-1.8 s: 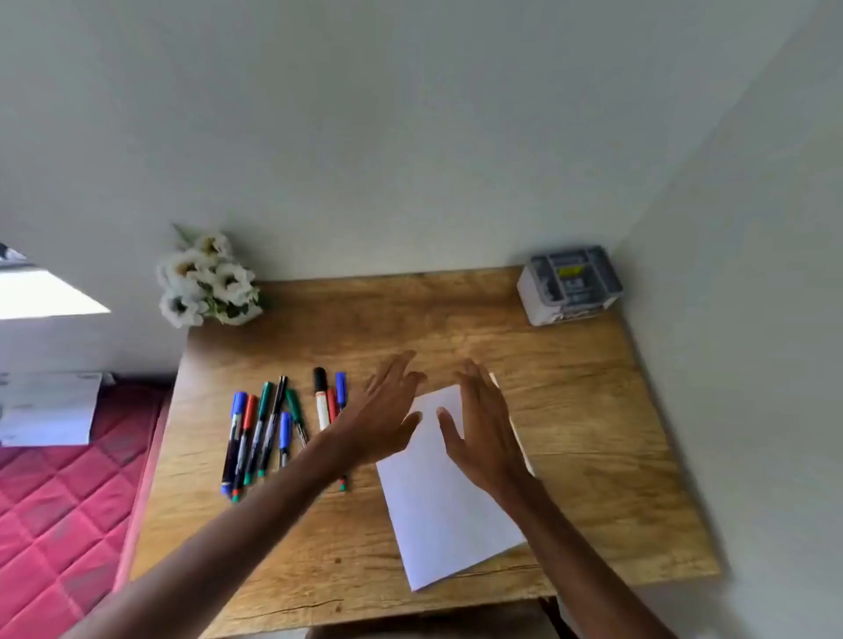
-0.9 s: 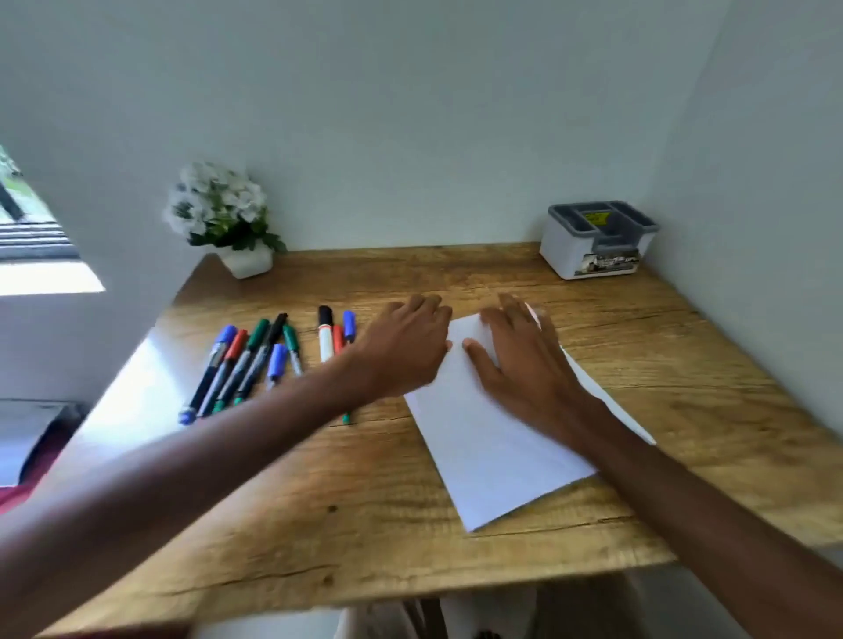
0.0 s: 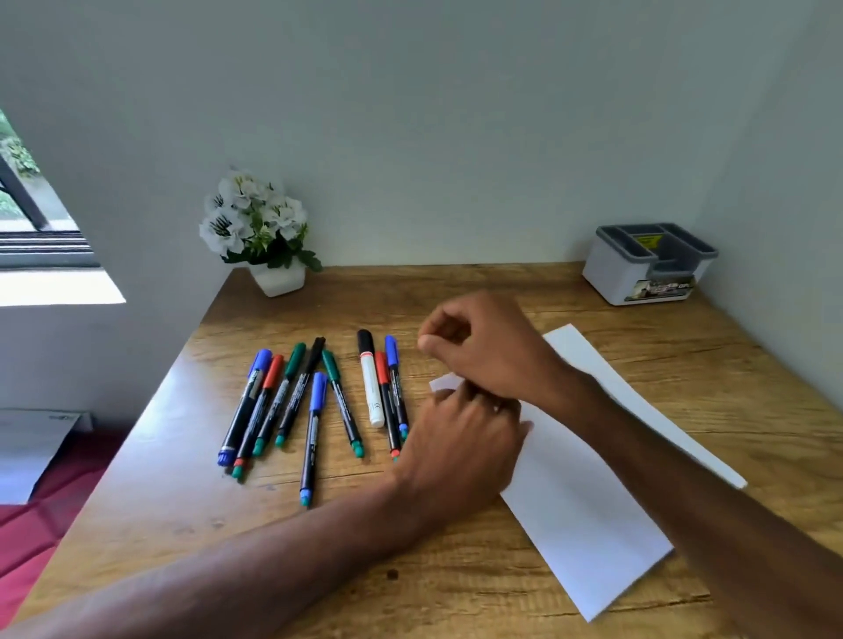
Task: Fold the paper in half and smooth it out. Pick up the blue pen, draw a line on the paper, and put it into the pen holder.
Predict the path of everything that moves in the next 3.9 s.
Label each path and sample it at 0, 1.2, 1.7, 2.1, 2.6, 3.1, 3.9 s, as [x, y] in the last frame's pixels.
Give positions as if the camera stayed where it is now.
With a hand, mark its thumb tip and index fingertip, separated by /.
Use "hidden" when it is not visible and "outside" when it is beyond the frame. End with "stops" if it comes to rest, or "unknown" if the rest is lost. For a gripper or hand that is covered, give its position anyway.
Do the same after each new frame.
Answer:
white sheet of paper: [586, 461] [586, 461] [586, 461] [586, 461] [586, 461] [626, 445] [622, 442]
blue pen: [398, 387] [488, 309] [508, 358] [551, 339] [535, 348] [581, 406] [587, 429]
blue pen cap: [391, 350] [459, 291] [468, 349] [440, 328] [454, 361] [464, 385] [472, 381]
left hand: [523, 429]/[495, 425] [521, 408]/[522, 402] [441, 386]/[470, 332] [442, 336]/[436, 353] [465, 399]/[447, 390] [481, 447]/[451, 412] [482, 453]/[467, 410]
right hand: [421, 338]/[420, 340] [473, 302]/[457, 313] [475, 355]/[464, 362] [544, 321]/[513, 300] [501, 334]/[483, 342] [529, 401]/[518, 394] [529, 436]/[518, 422]

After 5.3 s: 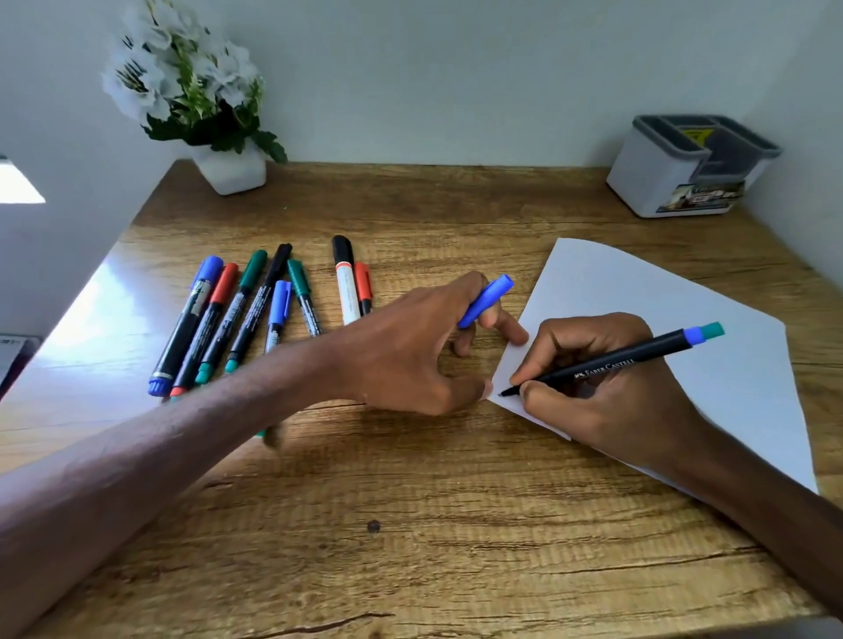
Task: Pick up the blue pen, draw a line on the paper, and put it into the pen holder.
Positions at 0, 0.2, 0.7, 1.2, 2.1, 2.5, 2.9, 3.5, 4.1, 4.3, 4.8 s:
blue pen: [611, 361] [610, 360] [608, 355] [608, 350] [648, 323] [648, 291] [647, 299] [660, 304] [598, 325] [599, 319] [550, 297]
blue pen cap: [485, 300] [486, 302] [486, 303] [487, 302] [487, 303] [492, 300] [485, 276] [501, 288] [501, 327] [503, 318] [499, 267]
left hand: [489, 393]/[483, 338] [487, 392]/[482, 339] [488, 392]/[483, 340] [489, 392]/[483, 339] [490, 390]/[488, 340] [503, 352]/[489, 334] [496, 279]/[504, 306] [514, 298]/[545, 267] [536, 327]/[524, 359] [535, 321]/[533, 338] [509, 281]/[505, 250]
right hand: [512, 389]/[517, 389] [516, 389]/[515, 390] [518, 380]/[522, 388] [526, 371]/[524, 381] [550, 330]/[550, 333] [590, 269]/[568, 267] [596, 282]/[571, 279] [603, 286]/[578, 283] [552, 328]/[554, 329] [552, 324]/[557, 317] [553, 307]/[547, 285]

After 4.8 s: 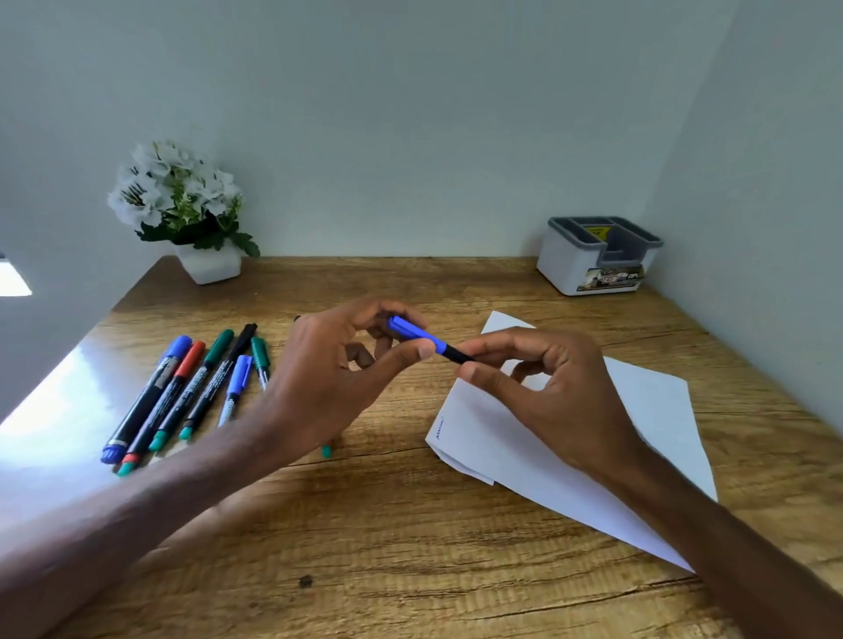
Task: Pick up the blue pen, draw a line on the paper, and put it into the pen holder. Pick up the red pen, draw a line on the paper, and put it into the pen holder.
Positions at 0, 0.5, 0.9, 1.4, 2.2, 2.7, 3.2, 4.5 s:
blue pen: [458, 356] [597, 215] [620, 181] [598, 216] [587, 226] stops
blue pen cap: [416, 333] [620, 170] [640, 148] [602, 203] [588, 220] stops
red pen: [314, 366] [314, 366] [314, 366] [314, 366] [314, 366] [329, 397] [374, 352] [506, 352]
red pen cap: [318, 352] [318, 352] [318, 352] [318, 352] [318, 352] [318, 357] [347, 334] [460, 341]
left hand: [428, 345]/[425, 321] [510, 347]/[517, 320] [523, 353]/[532, 327] [519, 353]/[531, 326] [356, 287]/[366, 291] [322, 286]/[328, 287] [350, 281]/[359, 273] [427, 367]/[446, 330]
right hand: [472, 368]/[465, 349] [581, 227]/[622, 163] [608, 192]/[659, 123] [589, 217]/[607, 189] [380, 366]/[348, 352] [351, 387]/[316, 386] [368, 352]/[362, 342] [469, 342]/[459, 339]

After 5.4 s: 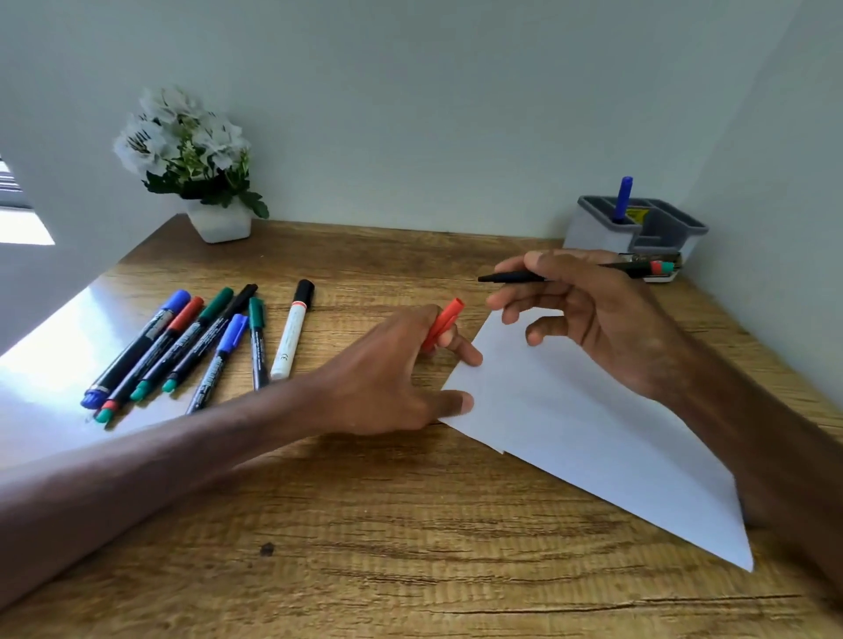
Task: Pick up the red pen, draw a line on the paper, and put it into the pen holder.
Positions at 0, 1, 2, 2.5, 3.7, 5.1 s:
red pen: [577, 273] [557, 367] [567, 376] [568, 372] [590, 346] [559, 340]
red pen cap: [443, 324] [455, 336] [454, 333] [453, 334] [453, 333] [489, 346]
left hand: [478, 397]/[463, 350] [472, 439]/[476, 365] [466, 442]/[476, 368] [467, 443]/[477, 370] [467, 438]/[471, 366] [473, 338]/[484, 360]
right hand: [531, 260]/[495, 272] [482, 396]/[481, 396] [487, 407]/[484, 410] [485, 399]/[486, 405] [510, 363]/[509, 372] [517, 322]/[529, 345]

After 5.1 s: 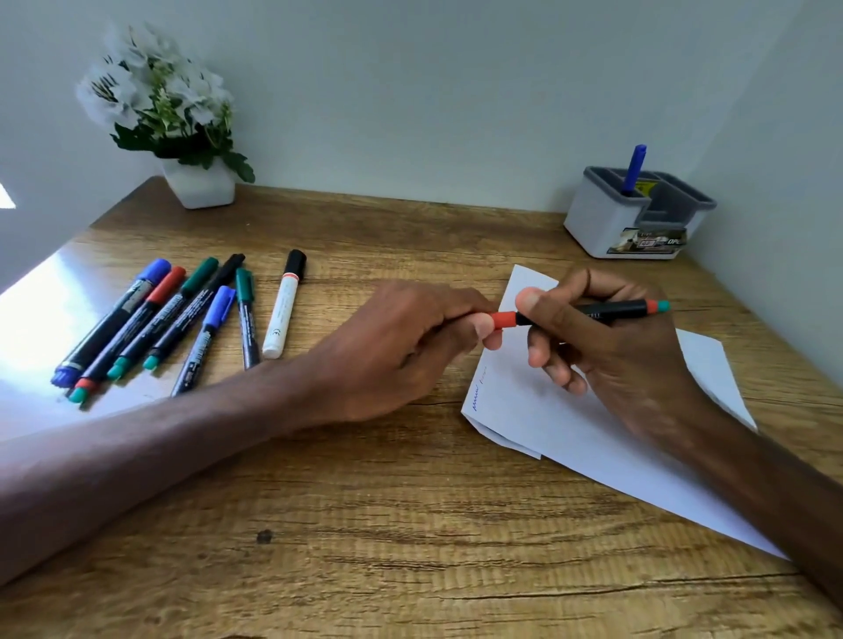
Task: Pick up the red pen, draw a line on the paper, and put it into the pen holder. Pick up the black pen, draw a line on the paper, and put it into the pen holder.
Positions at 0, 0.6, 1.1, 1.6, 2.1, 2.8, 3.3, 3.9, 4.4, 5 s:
red pen: [573, 314] [562, 265] [644, 212] [712, 115] [653, 174] [634, 171] stops
red pen cap: [495, 320] [487, 261] [658, 166] [747, 69] [658, 165] [635, 167] stops
black whiteboard marker with white barrel: [285, 304] [285, 304] [285, 304] [285, 304] [285, 304] [285, 304] [285, 304] [412, 204] [486, 227] [571, 278]
black marker cap: [295, 262] [295, 262] [295, 262] [295, 262] [295, 262] hidden hidden [371, 242] [416, 245] [508, 270]
left hand: [482, 311]/[491, 334] [502, 268]/[513, 254] [633, 170]/[629, 179] [542, 301]/[552, 289] [543, 301]/[552, 290] [460, 246]/[477, 246] [317, 238]/[326, 240] [351, 231]/[370, 245] [434, 269]/[429, 242] [511, 348]/[484, 270]
right hand: [532, 293]/[543, 318] [622, 234]/[567, 257] [631, 225]/[636, 191] [698, 120]/[775, 19] [677, 167]/[668, 139] [499, 247]/[473, 251] [307, 320]/[252, 295] [425, 211]/[424, 183] [520, 236]/[518, 215] [566, 249]/[545, 269]

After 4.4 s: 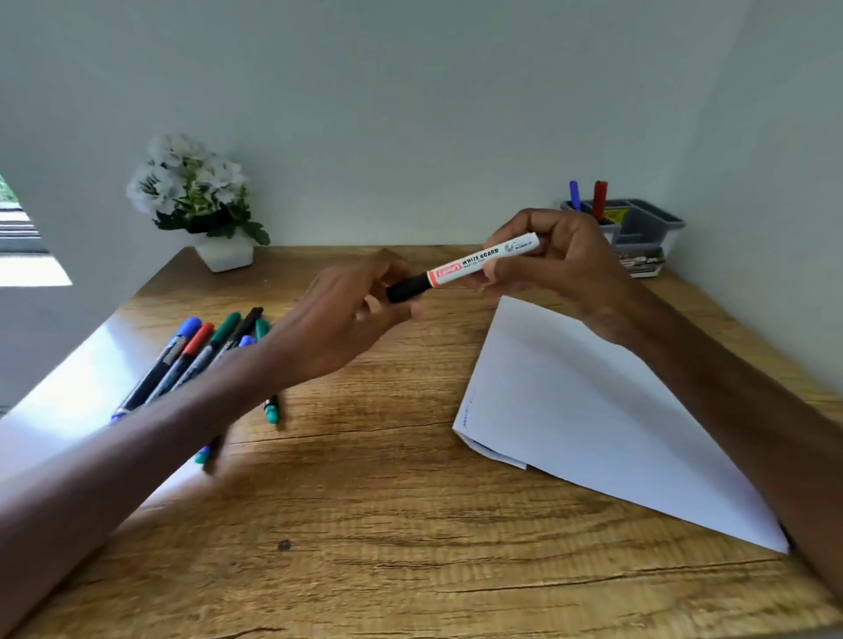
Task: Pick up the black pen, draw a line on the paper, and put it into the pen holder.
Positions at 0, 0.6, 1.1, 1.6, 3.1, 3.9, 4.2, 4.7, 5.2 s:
black whiteboard marker with white barrel: [464, 267] [549, 304] [527, 321] [513, 319] [534, 273] [582, 267] [560, 372] [547, 376] [545, 381]
black marker cap: [408, 287] [498, 301] [482, 313] [475, 317] [451, 314] [484, 371] [483, 365] stops
left hand: [421, 307]/[417, 284] [496, 370]/[468, 304] [493, 395]/[487, 341] [464, 331]/[474, 292] [452, 323]/[454, 310] [479, 379]/[493, 365] [479, 381]/[484, 359] [482, 378]/[481, 368] [480, 377]/[479, 370]
right hand: [492, 273]/[489, 255] [540, 279]/[524, 298] [504, 320]/[490, 319] [471, 324]/[453, 314] [519, 265]/[496, 235] [537, 257]/[514, 268] [510, 406]/[493, 395] [488, 420]/[493, 405] [490, 416]/[491, 415]

